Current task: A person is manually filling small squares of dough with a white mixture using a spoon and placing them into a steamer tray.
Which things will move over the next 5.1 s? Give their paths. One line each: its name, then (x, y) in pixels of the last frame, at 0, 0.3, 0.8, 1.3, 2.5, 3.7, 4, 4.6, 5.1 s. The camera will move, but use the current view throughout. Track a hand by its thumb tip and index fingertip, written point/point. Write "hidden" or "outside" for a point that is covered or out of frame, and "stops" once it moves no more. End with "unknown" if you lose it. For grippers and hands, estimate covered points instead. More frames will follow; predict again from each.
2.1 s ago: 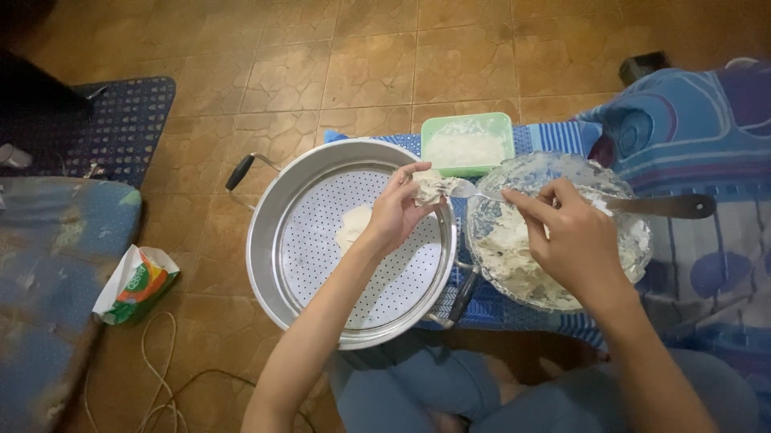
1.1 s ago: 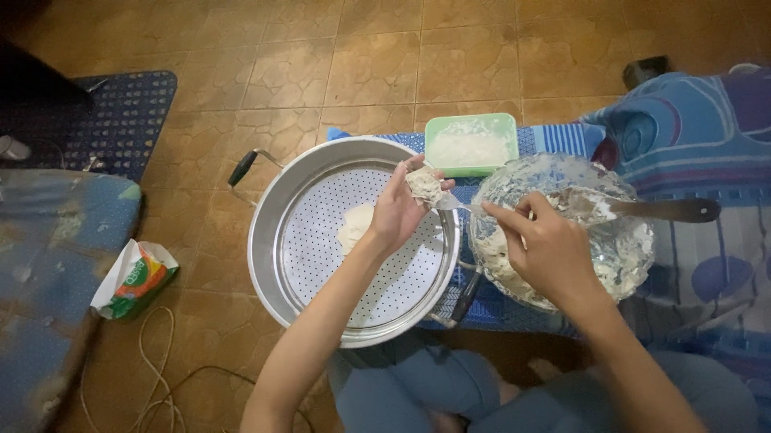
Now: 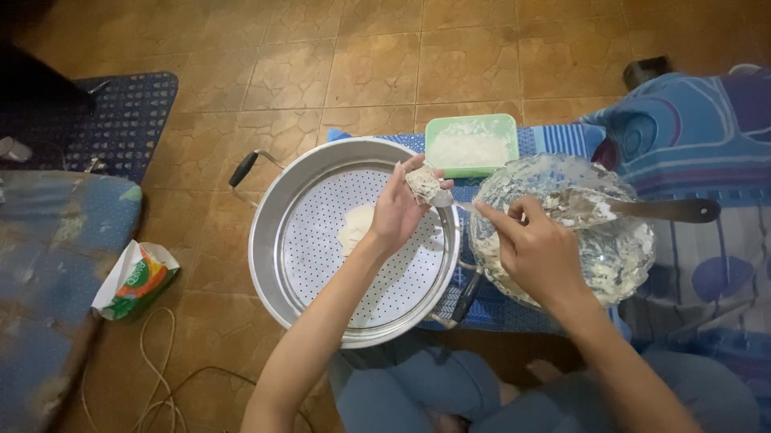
metal fork: (467, 206) (476, 202) (490, 198) (521, 180) (530, 225) (545, 207) (546, 207) (497, 202) (502, 209)
dough square with white filling: (423, 184) (422, 183) (424, 181) (422, 182) (429, 191) (433, 189) (435, 192) (444, 212) (447, 222)
left hand: (394, 165)/(421, 155) (396, 165)/(422, 155) (414, 176)/(421, 154) (411, 177)/(421, 159) (435, 186)/(435, 167) (435, 187)/(439, 167) (424, 176)/(441, 167) (433, 182)/(462, 185) (452, 216)/(470, 201)
right hand: (503, 219)/(480, 208) (509, 218)/(490, 205) (518, 210)/(503, 199) (555, 201)/(539, 183) (544, 216)/(552, 222) (560, 208)/(567, 198) (562, 212)/(571, 202) (534, 209)/(517, 207) (541, 220)/(521, 206)

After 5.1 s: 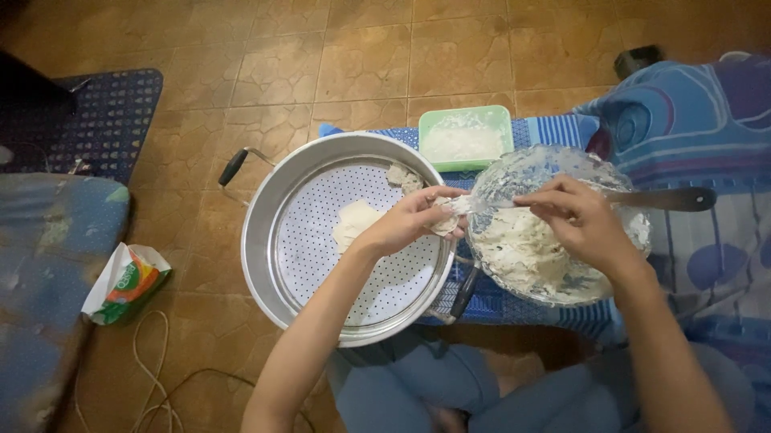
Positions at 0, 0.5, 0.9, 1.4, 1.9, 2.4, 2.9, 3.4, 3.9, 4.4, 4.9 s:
metal fork: (499, 203) (519, 191) (505, 197) (508, 198) (518, 189) (502, 195) (484, 206) (509, 185) (530, 178) (538, 219) (518, 219)
dough square with white filling: (443, 218) (441, 206) (438, 205) (439, 206) (438, 200) (436, 198) stops
left hand: (449, 212)/(466, 196) (442, 203)/(460, 186) (438, 201)/(451, 172) (437, 203)/(450, 170) (432, 198)/(444, 167) (430, 194)/(439, 160) (425, 189)/(432, 158) (422, 184)/(443, 165) (425, 189)/(441, 166) (437, 201)/(438, 169) (441, 200)/(440, 170)
right hand: (538, 214)/(518, 200) (559, 206)/(542, 187) (545, 213)/(525, 195) (546, 211)/(527, 193) (555, 206)/(539, 188) (540, 208)/(520, 192) (522, 210)/(505, 206) (545, 205)/(529, 188) (566, 198)/(553, 178) (562, 208)/(577, 211) (535, 201)/(552, 211)

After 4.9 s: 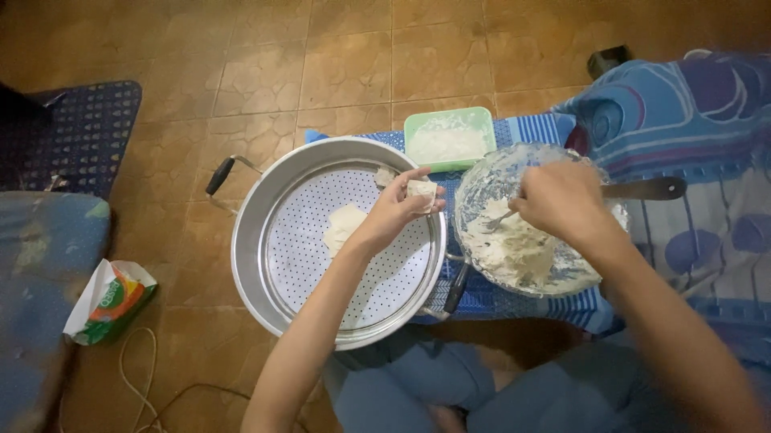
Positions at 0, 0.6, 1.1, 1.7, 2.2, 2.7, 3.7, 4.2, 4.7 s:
metal fork: (507, 214) (524, 187) (522, 225) (511, 223) (491, 189) (491, 208) (498, 194) (504, 183) (490, 193)
dough square with white filling: (422, 195) (418, 197) (422, 197) (423, 199) (424, 204) (435, 221) (427, 210) (424, 201) (425, 199)
left hand: (432, 198)/(429, 170) (416, 186)/(425, 166) (418, 186)/(432, 170) (419, 186)/(431, 170) (417, 181)/(442, 182) (439, 211)/(457, 203) (431, 208)/(448, 194) (425, 197)/(435, 169) (423, 195)/(430, 164)
right hand: (522, 196)/(539, 205) (543, 189)/(555, 188) (537, 220)/(559, 233) (526, 221)/(538, 221) (523, 196)/(518, 187) (513, 211)/(505, 205) (530, 199)/(525, 188) (529, 192)/(523, 182) (517, 201)/(513, 195)

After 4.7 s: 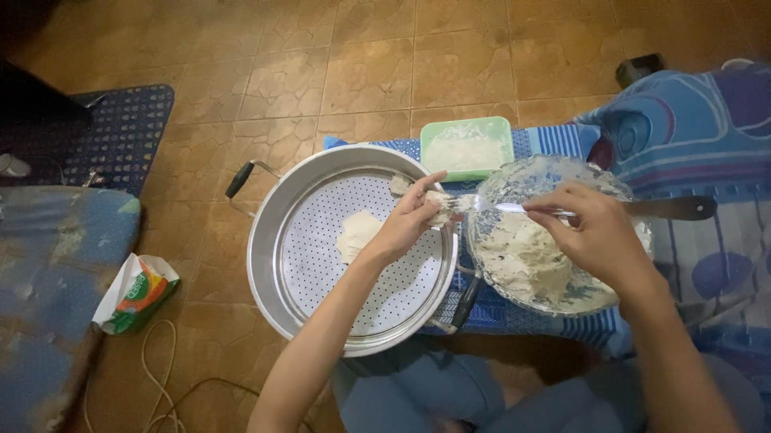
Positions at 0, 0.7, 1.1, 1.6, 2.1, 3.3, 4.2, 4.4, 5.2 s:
metal fork: (506, 207) (507, 200) (504, 200) (495, 195) (485, 207) (493, 199) (488, 204) (496, 199) (490, 203)
dough square with white filling: (438, 209) (437, 202) (431, 197) (425, 193) stops
left hand: (437, 205)/(446, 174) (428, 191)/(444, 176) (423, 189)/(438, 164) (413, 183)/(427, 159) (411, 183)/(426, 160) (402, 175)/(423, 158) (395, 177)/(415, 158) (396, 177)/(411, 155) (395, 173)/(428, 162)
right hand: (533, 216)/(530, 209) (534, 212)/(528, 201) (525, 208)/(520, 199) (516, 209)/(512, 201) (507, 215)/(504, 205) (512, 211)/(506, 202) stops

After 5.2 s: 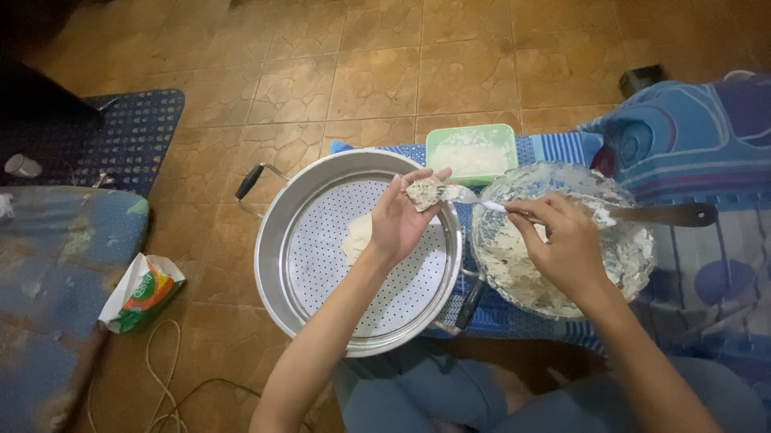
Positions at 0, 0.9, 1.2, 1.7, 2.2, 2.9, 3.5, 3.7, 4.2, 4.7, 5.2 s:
metal fork: (492, 206) (483, 210) (499, 202) (534, 195) (553, 257) (532, 251) (530, 243) (531, 242) (532, 199) (492, 213) (500, 207)
dough square with white filling: (423, 194) (439, 207) (434, 199) (427, 198) (429, 200) (431, 203) (431, 206) (432, 205) (434, 207) (441, 214) (439, 211)
left hand: (398, 175)/(431, 166) (417, 186)/(449, 170) (413, 182)/(442, 166) (423, 193)/(430, 171) (426, 206)/(431, 176) (431, 204)/(435, 178) (429, 199)/(436, 177) (428, 199)/(436, 177) (420, 187)/(442, 177) (438, 197)/(454, 179) (443, 209)/(454, 182)
right hand: (513, 212)/(508, 206) (505, 215)/(497, 211) (524, 211)/(517, 208) (570, 214)/(558, 198) (579, 238)/(595, 241) (547, 249)/(561, 242) (546, 242)/(555, 230) (549, 239)/(560, 228) (560, 211)/(556, 196) (520, 217)/(506, 212) (530, 211)/(516, 202)

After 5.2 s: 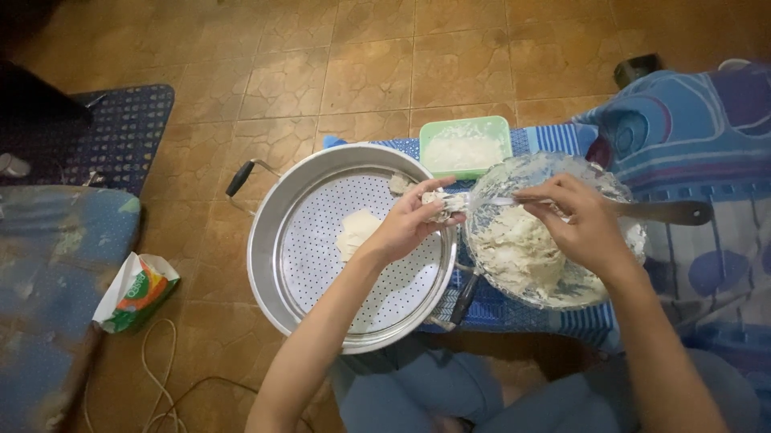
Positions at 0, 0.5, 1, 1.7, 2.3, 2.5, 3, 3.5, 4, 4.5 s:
metal fork: (499, 201) (508, 192) (499, 199) (509, 186) (503, 195) (494, 199) (499, 192) (478, 207) (479, 205) (465, 213)
dough square with white filling: (437, 206) (432, 200) (431, 200) (431, 198) (430, 195) (430, 194) (432, 196) (419, 193) (417, 189) (414, 185)
left hand: (441, 203)/(452, 176) (435, 198)/(446, 173) (430, 197)/(442, 169) (428, 199)/(437, 163) (427, 199)/(433, 162) (426, 196)/(430, 160) (419, 184)/(437, 166) (405, 172)/(424, 160) (402, 171)/(418, 157) (398, 170)/(412, 153)
right hand: (528, 205)/(514, 196) (545, 205)/(533, 187) (536, 212)/(520, 194) (544, 206)/(528, 189) (537, 208)/(522, 193) (526, 206)/(514, 197) (531, 196)/(518, 193) (507, 215)/(494, 210) (507, 214)/(493, 210) (497, 221)/(482, 215)

